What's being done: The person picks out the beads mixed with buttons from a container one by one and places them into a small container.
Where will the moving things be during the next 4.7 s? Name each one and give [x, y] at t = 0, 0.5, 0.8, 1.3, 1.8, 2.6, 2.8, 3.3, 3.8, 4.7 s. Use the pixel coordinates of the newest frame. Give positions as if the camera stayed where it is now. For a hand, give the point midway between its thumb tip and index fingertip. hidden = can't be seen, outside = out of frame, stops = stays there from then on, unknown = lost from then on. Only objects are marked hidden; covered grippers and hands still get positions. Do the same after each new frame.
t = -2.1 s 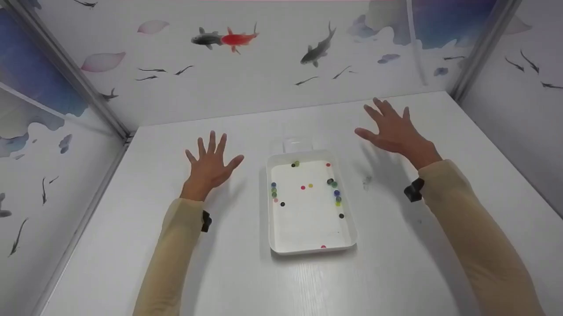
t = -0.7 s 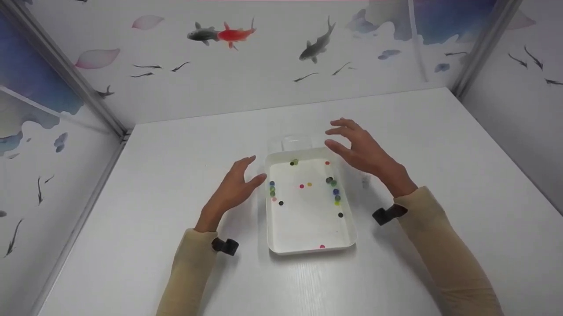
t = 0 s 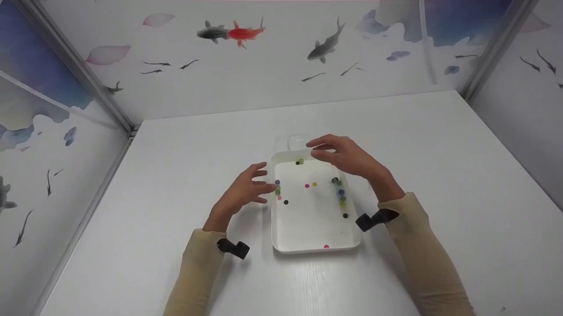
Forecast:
left hand: [277, 176] [281, 184] stops
right hand: [314, 152] [300, 162] [292, 166] [286, 175] [283, 180] stops

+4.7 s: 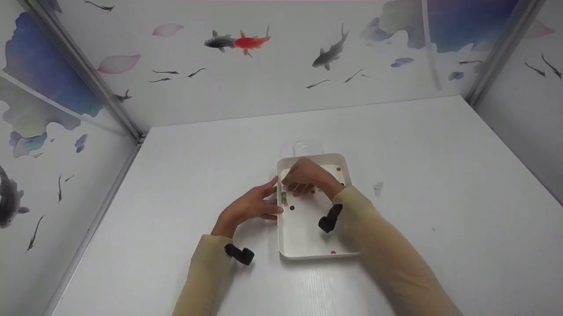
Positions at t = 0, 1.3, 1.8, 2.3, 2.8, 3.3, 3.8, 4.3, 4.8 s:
right hand: [290, 186] [301, 163] [305, 149] [308, 137] [314, 135] [311, 134] [313, 134] [312, 135] [305, 140]

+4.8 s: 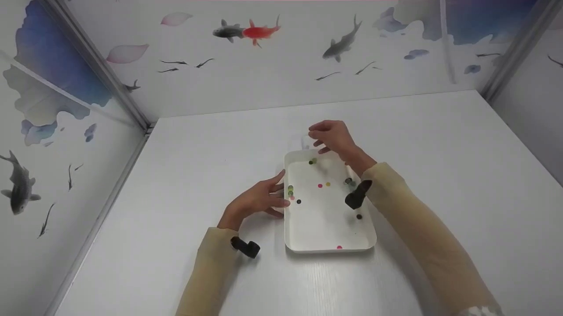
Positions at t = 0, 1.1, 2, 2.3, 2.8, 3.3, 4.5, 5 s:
yellow-green bead: [290, 188] [290, 188] [290, 188] [290, 188] [290, 188] [290, 188] [290, 185] [295, 172]
right hand: [313, 133] [303, 157] [296, 179] [295, 182] [296, 185] [295, 187] [295, 183] [298, 171]

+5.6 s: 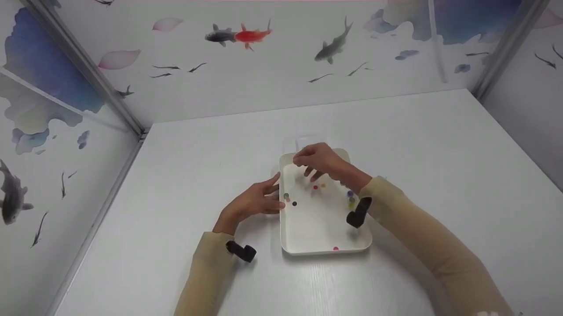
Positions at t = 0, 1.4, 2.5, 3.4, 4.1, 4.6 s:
right hand: [298, 162] [305, 137] [315, 132] [314, 134] [308, 144] [303, 152]

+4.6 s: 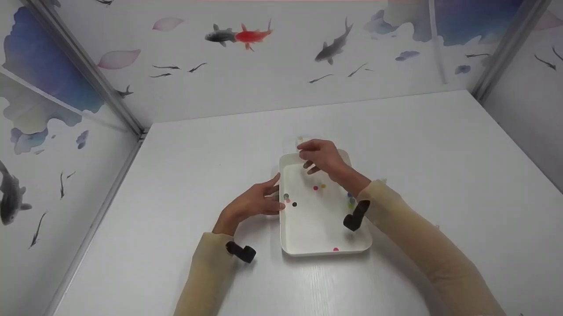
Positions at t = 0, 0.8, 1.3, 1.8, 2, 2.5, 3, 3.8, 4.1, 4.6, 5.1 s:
green bead: [286, 196] [286, 196] [286, 196] [286, 196] [286, 196] [286, 196] [286, 195] [285, 195] [285, 194] [286, 192] [289, 185]
right hand: [303, 152] [296, 169] [294, 176] [293, 185] [293, 188] [290, 192] [290, 195] [290, 198] [290, 196] [291, 194] [293, 186]

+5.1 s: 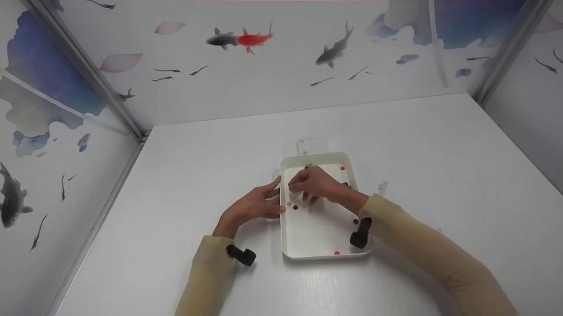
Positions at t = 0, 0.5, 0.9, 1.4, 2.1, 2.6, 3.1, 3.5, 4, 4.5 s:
green bead: [290, 188] [292, 174] [295, 166] [301, 150] [309, 134] [312, 133] hidden hidden hidden hidden
right hand: [294, 189] [296, 176] [299, 167] [305, 151] [313, 136] [317, 135] [320, 135] [321, 136] [319, 140] [315, 148]

